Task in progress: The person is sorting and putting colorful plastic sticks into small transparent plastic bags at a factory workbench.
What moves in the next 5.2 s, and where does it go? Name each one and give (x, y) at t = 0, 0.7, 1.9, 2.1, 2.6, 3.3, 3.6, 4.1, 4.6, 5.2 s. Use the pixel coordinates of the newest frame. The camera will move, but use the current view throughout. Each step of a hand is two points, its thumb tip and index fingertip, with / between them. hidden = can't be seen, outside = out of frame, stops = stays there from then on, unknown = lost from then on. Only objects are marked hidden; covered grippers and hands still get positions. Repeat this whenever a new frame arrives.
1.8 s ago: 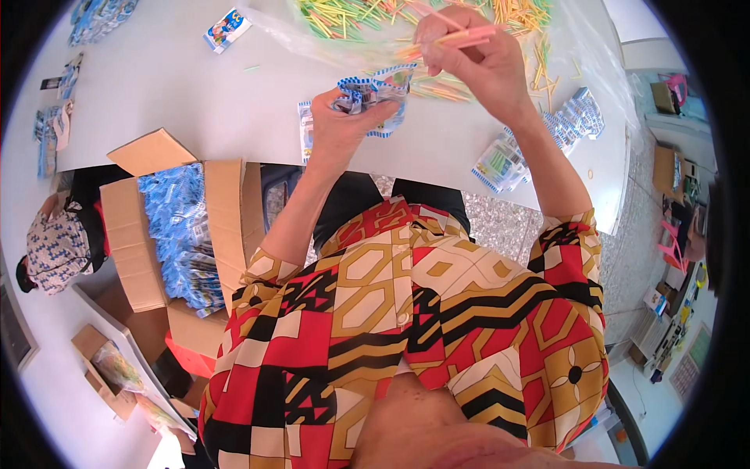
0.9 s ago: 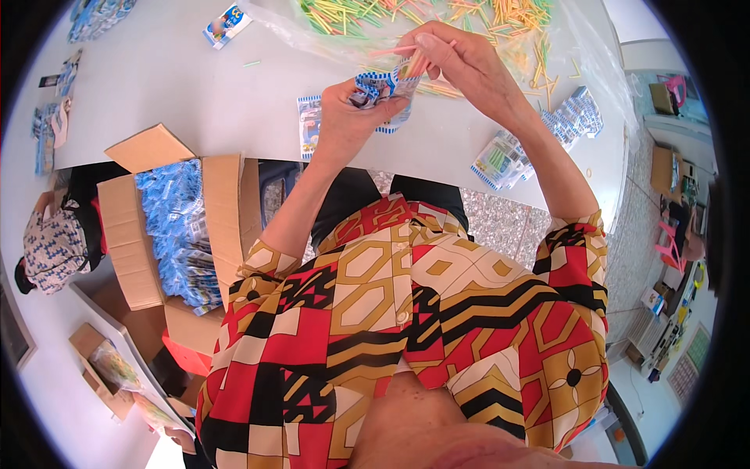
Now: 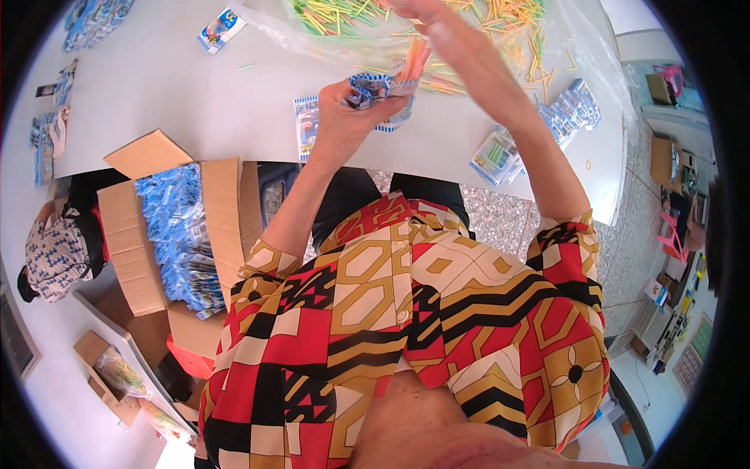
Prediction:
stack of blue-and-clear plastic bags: (367, 90) (345, 90) (368, 102) (371, 102) (370, 97) (369, 105) (343, 95) (322, 101) (314, 109) (311, 111)
small blue-edged clear bag: (400, 98) (458, 116) (478, 145) stops
small blue-edged clear bag: hidden hidden (408, 115) (406, 115) (406, 106) (392, 117) (373, 92) (354, 97) (346, 102) (345, 107)
bunch of pink and yellow sticks: (414, 62) (452, 124) hidden hidden hidden hidden hidden hidden hidden hidden
left hand: (401, 102)/(396, 93) (378, 94)/(375, 91) (403, 111)/(401, 102) (408, 119)/(403, 104) (407, 114)/(396, 104) (395, 111)/(387, 108) (375, 99)/(371, 95) (354, 102)/(350, 97) (349, 106)/(346, 100) (353, 109)/(348, 102)
right hand: (424, 34)/(393, 10) (481, 108)/(476, 101) (427, 100)/(428, 92) (425, 105)/(424, 91) (429, 113)/(433, 89) (407, 103)/(402, 95) (398, 31)/(394, 27) outside outside outside

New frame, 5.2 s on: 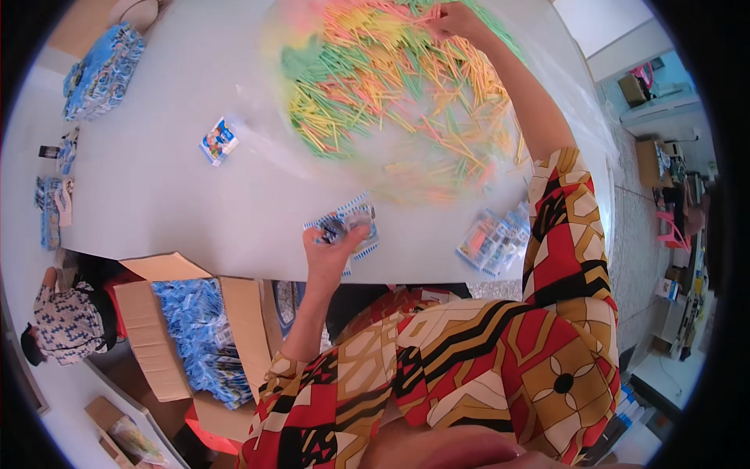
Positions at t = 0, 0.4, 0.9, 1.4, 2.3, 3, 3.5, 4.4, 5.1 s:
stack of blue-and-clear plastic bags: (328, 227) (337, 218) (358, 224) (375, 228) (370, 224) (378, 227) (412, 229) (350, 230) (348, 228)
small blue-edged clear bag: (360, 223) (373, 213) (392, 218) (407, 214) (403, 222) (412, 225) (440, 228) (382, 222) (382, 221)
bunch of pink sticks: (431, 19) (434, 121) (461, 212) (445, 207) (420, 222) (421, 214) (405, 213) (377, 210) (378, 206)
left hand: (367, 225)/(363, 217) (373, 224)/(364, 211) (392, 225)/(383, 225) (396, 228)/(385, 223) (401, 231)/(399, 221) (409, 233)/(405, 221) (429, 242)/(426, 227) (380, 234)/(376, 222) (384, 232)/(380, 215)
right hand: (435, 27)/(445, 28) (426, 129)/(437, 132) (457, 243)/(455, 235) (423, 226)/(436, 225) (430, 199)/(394, 191) (421, 220)/(395, 179) (424, 234)/(396, 207) (413, 106)/(421, 101) (431, 130)/(429, 127)

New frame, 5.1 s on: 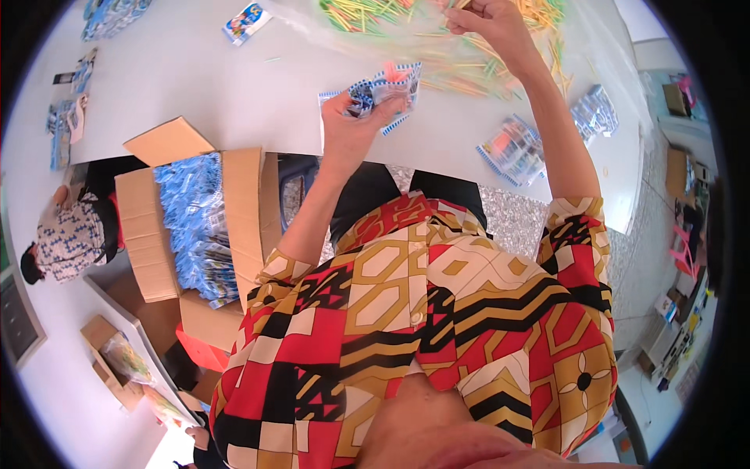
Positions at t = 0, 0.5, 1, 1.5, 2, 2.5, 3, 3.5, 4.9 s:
stack of blue-and-clear plastic bags: (361, 98) (390, 100) (381, 98) (399, 91) (398, 94) (441, 129) (494, 140) (484, 102) (434, 110)
small blue-edged clear bag: (398, 94) (422, 110) (417, 109) (444, 99) (465, 103) (484, 152) (506, 157) (518, 142) (529, 144)
bunch of pink sticks: (395, 77) (412, 84) (429, 91) (447, 98) (456, 114) (479, 154) (497, 147) (514, 140) hidden
few yellow and pink sticks: (455, 7) (456, 68) hidden hidden hidden hidden hidden hidden hidden
left hand: (399, 104)/(396, 89) (420, 112)/(416, 103) (418, 107)/(413, 98) (436, 106)/(432, 91) (433, 102)/(429, 95) (455, 140)/(452, 135) (501, 157)/(490, 131) (503, 119)/(499, 110) (452, 130)/(454, 115)
right hand: (453, 16)/(452, 16) (443, 87)/(449, 81) (430, 72)/(421, 56) (476, 92)/(465, 79) (489, 110)/(488, 98) (492, 160)/(497, 151) (511, 158)/(520, 155) (530, 148)/(547, 140) (463, 111)/(463, 106)

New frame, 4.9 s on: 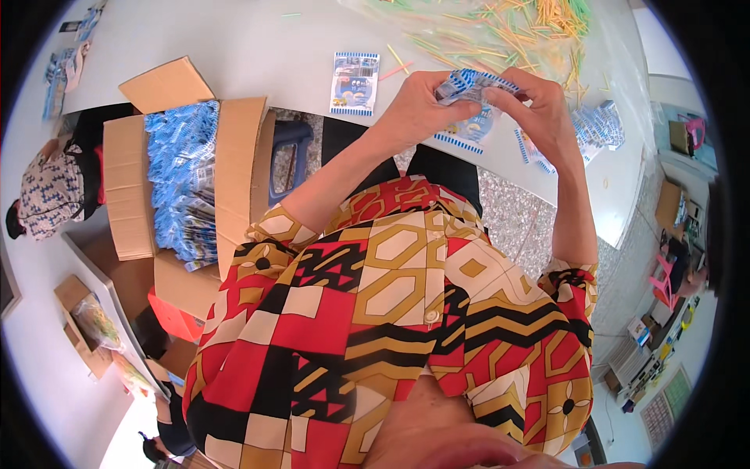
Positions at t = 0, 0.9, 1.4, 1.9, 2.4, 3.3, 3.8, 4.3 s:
stack of blue-and-clear plastic bags: (462, 89) (431, 76) (420, 68) (413, 79) (375, 65) (389, 66) (390, 60) (413, 52)
small blue-edged clear bag: (476, 113) (470, 91) (463, 95) (447, 99) (421, 69) (438, 74) (435, 69) (458, 62)
bunch of pink and yellow sticks: hidden hidden hidden hidden hidden hidden outside (531, 18)
left hand: (478, 112)/(481, 98) (460, 99)/(457, 84) (459, 98)/(454, 79) (453, 99)/(440, 93) (424, 80)/(413, 63) (442, 85)/(430, 66) (437, 78)/(428, 60) (452, 71)/(443, 66)
right hand: (492, 96)/(491, 91) (482, 84)/(480, 62) (493, 88)/(500, 66) (474, 90)/(470, 79) outside outside outside (544, 16)/(536, 16)

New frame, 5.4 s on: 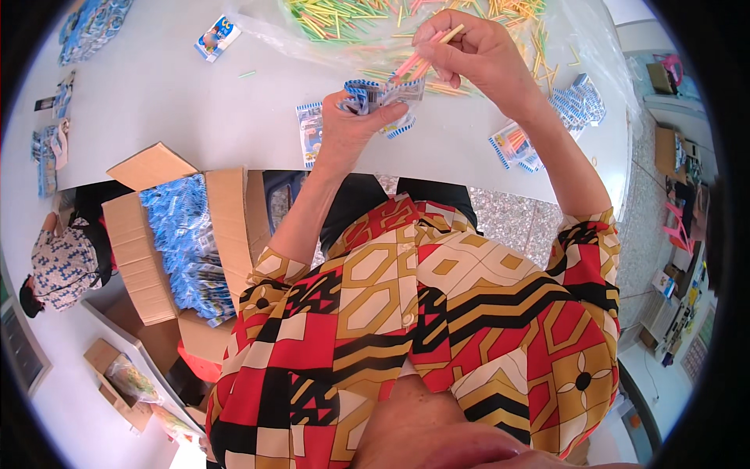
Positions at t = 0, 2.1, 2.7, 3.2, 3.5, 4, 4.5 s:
bunch of pink and yellow sticks: (427, 55) (394, 86) (395, 81) (400, 82) (397, 77) (405, 89) (412, 103)
few pink sticks: hidden hidden hidden (423, 44) (418, 62) (398, 91) (406, 89)
left hand: (401, 109)/(395, 97) (387, 115)/(377, 101) (385, 111)/(376, 104) (391, 107)/(383, 103) (394, 109)/(387, 98) (399, 111)/(392, 106) (402, 113)/(398, 98)
right hand: (425, 46)/(420, 45) outside outside (434, 37)/(426, 32) (430, 67)/(417, 59) (404, 70)/(391, 58) (443, 88)/(431, 77)

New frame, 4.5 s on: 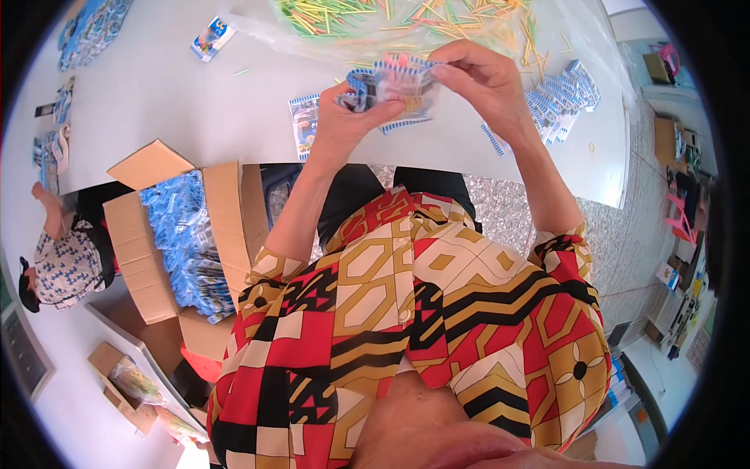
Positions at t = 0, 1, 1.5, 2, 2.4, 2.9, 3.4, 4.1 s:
stack of blue-and-clear plastic bags: (359, 90) (371, 93) (349, 97) (348, 93) (347, 99) (312, 102) (321, 103) (323, 102)
small blue-edged clear bag: hidden (393, 98) (389, 104) (386, 99) (377, 104) (347, 95) (359, 98) (364, 97)
left hand: (396, 105)/(392, 90) (391, 98)/(387, 86) (388, 105)/(385, 94) (392, 105)/(383, 88) (383, 111)/(374, 97) (356, 101)/(346, 88) (366, 104)/(358, 92) (372, 103)/(363, 90)
right hand: (437, 79)/(425, 68) (446, 98)/(450, 81) (407, 86)/(406, 78) (415, 92)/(410, 65) (392, 94)/(394, 87) outside outside outside

